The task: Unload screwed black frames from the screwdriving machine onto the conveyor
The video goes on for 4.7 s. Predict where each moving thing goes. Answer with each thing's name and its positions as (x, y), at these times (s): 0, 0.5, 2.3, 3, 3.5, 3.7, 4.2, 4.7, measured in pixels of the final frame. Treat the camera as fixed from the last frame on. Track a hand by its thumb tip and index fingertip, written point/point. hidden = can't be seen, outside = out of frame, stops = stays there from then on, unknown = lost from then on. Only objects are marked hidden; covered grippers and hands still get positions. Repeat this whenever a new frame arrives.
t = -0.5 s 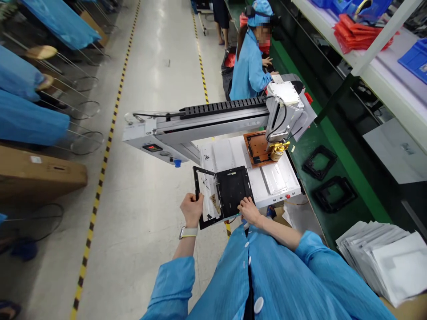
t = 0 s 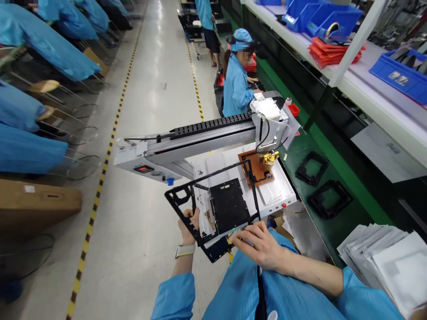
black plastic frame: (213, 204) (253, 196) hidden (363, 196) (364, 189) (363, 188) (340, 155) (340, 155)
black plastic frame: (330, 199) (330, 199) (330, 199) (330, 199) (330, 199) (330, 199) (264, 198) (231, 204)
black hinged fixture lid: (203, 213) (203, 214) hidden hidden (203, 208) (201, 210) (205, 208) (207, 206)
right hand: (241, 245)/(229, 242) (271, 234)/(261, 228) (330, 202)/(328, 199) (349, 205)/(347, 203) (364, 204)/(363, 203) (369, 200)/(367, 200) (266, 225)/(262, 223) (234, 223)/(234, 223)

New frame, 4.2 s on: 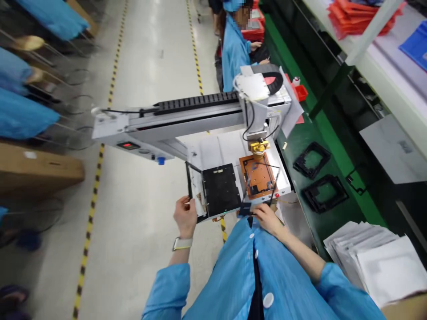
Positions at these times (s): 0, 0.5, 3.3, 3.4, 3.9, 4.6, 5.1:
black plastic frame: (258, 187) (224, 188) stops
black hinged fixture lid: (195, 191) (194, 190) (225, 187) stops
left hand: (193, 199)/(189, 198) (194, 209)/(192, 202) unknown
right hand: (255, 214)/(251, 211) (225, 208)/(225, 208) (301, 212)/(304, 217) stops

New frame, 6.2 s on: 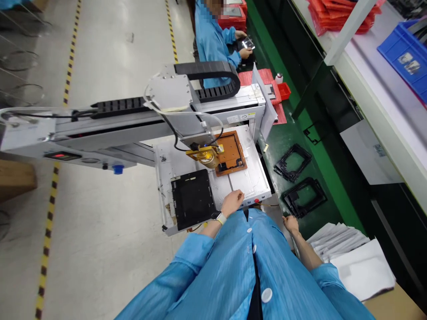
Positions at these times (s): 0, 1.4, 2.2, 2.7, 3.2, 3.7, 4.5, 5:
black plastic frame: (228, 154) (236, 184) (264, 168) (246, 178) (264, 180) (300, 170) (349, 200) (340, 185)
orange hinged fixture lid: (228, 154) (225, 180) (223, 180) (222, 178) (221, 175) (220, 177) stops
left hand: (243, 195)/(242, 199) (246, 175)/(240, 184) (241, 176)/(235, 186) stops
right hand: (282, 217)/(284, 224) (241, 202)/(241, 201) (268, 202)/(261, 198) (260, 219)/(250, 212) (260, 218)/(255, 212) (275, 200)/(273, 194) (336, 200)/(342, 197) (290, 212)/(290, 208)

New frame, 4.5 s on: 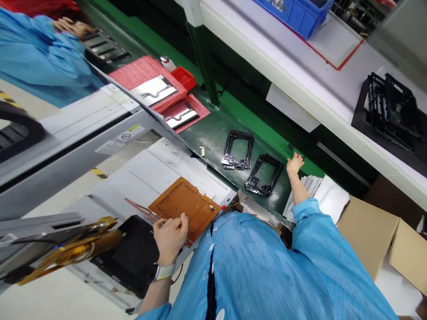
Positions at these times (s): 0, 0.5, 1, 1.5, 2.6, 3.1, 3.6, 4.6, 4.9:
black plastic frame: (296, 156) (283, 147) stops
black plastic frame: (264, 175) (263, 175) (238, 178) (187, 205) stops
orange hinged fixture lid: (155, 220) (160, 215) (153, 218) (155, 218) (190, 204) stops
left hand: (184, 216)/(183, 231) (190, 212)/(188, 227) (180, 218)/(182, 234) (178, 220)/(181, 235) (223, 213)/(226, 211) (201, 244)/(207, 252) unknown
right hand: (290, 160)/(294, 155) (259, 194)/(258, 191) (240, 199)/(237, 197) (206, 219)/(205, 221) (264, 206)/(267, 206) (262, 202)/(268, 208) stops

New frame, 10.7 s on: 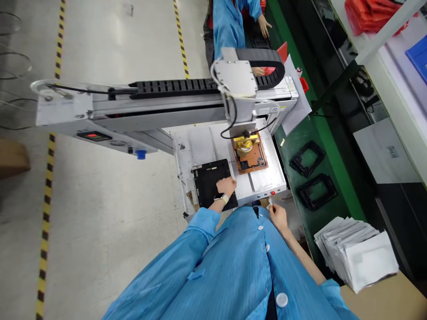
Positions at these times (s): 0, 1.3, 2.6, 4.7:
black plastic frame: (214, 185) (201, 203) (238, 184) (342, 187)
black hinged fixture lid: (214, 185) (167, 201) hidden hidden
left hand: (232, 181)/(231, 183) (177, 181)/(182, 186) unknown
right hand: (270, 205)/(269, 213) (220, 228)/(212, 228) (260, 220)/(253, 215) (329, 188)/(329, 187)

